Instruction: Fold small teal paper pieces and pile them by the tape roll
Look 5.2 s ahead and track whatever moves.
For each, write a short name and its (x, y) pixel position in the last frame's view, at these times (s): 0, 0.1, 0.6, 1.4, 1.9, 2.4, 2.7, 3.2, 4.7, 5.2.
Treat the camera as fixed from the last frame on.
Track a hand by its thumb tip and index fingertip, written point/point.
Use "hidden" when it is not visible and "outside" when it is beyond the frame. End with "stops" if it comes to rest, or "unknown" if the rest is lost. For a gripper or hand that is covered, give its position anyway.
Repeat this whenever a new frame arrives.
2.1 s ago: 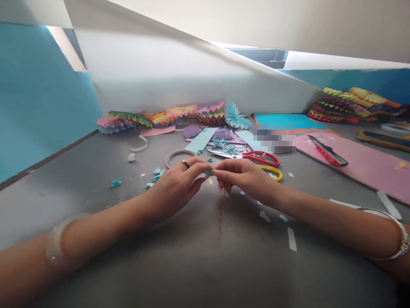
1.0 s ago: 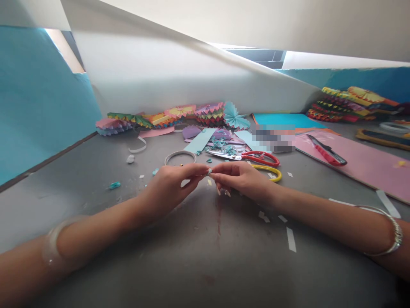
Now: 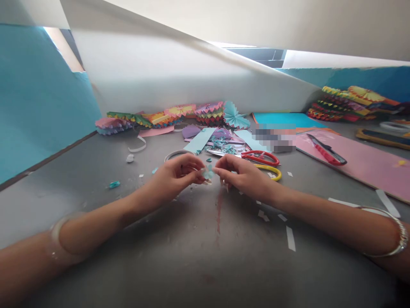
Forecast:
left hand: (205, 173)/(206, 169) (204, 172)/(208, 170) (205, 175)/(207, 170) (207, 177)/(208, 171) (206, 176)/(207, 171) (209, 178)/(210, 176) (205, 176)/(206, 172) (206, 176)/(207, 172) (209, 179)/(208, 166) (187, 168)/(190, 158)
right hand: (214, 170)/(217, 174) (214, 170)/(216, 172) (215, 170)/(215, 169) (216, 172)/(216, 172) (216, 173)/(217, 172) (214, 172)/(215, 172) (216, 172)/(214, 170) (216, 172)/(215, 171) (214, 179)/(210, 177) (220, 181)/(215, 185)

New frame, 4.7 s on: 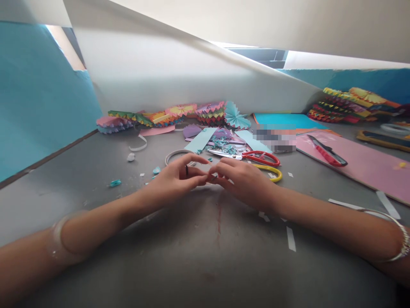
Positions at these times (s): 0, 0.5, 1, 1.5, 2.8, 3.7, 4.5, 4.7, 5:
small teal paper piece: hidden hidden (211, 186) (225, 187) stops
thin white tape roll: (180, 158) (184, 164) (191, 158) (199, 167) (193, 165) (186, 161) (184, 159) stops
left hand: (211, 179)/(210, 165) (189, 168)/(191, 157) (198, 168)/(200, 164) (208, 182)/(208, 180) (203, 182)/(199, 190) (191, 162)/(196, 155) (199, 161)/(203, 176) (203, 170)/(209, 185) (190, 154)/(201, 158)
right hand: (216, 178)/(211, 177) (222, 181)/(217, 184) (217, 181)/(212, 175) (215, 174)/(215, 165) (209, 182)/(217, 176) (222, 159)/(207, 158) (219, 169)/(211, 157) (211, 178)/(210, 175) (220, 175)/(220, 173)

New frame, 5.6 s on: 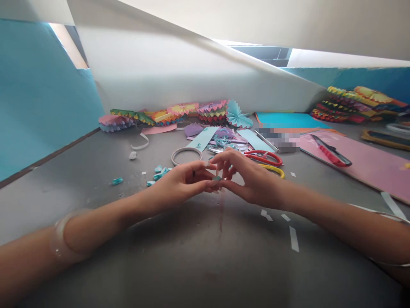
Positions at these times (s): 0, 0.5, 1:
small teal paper piece: (217, 179) (211, 171) (213, 170)
left hand: (218, 181)/(223, 173) (211, 168)/(211, 167) (212, 169)/(207, 161)
right hand: (221, 183)/(214, 169) (221, 165)/(222, 168) (219, 170)/(218, 172)

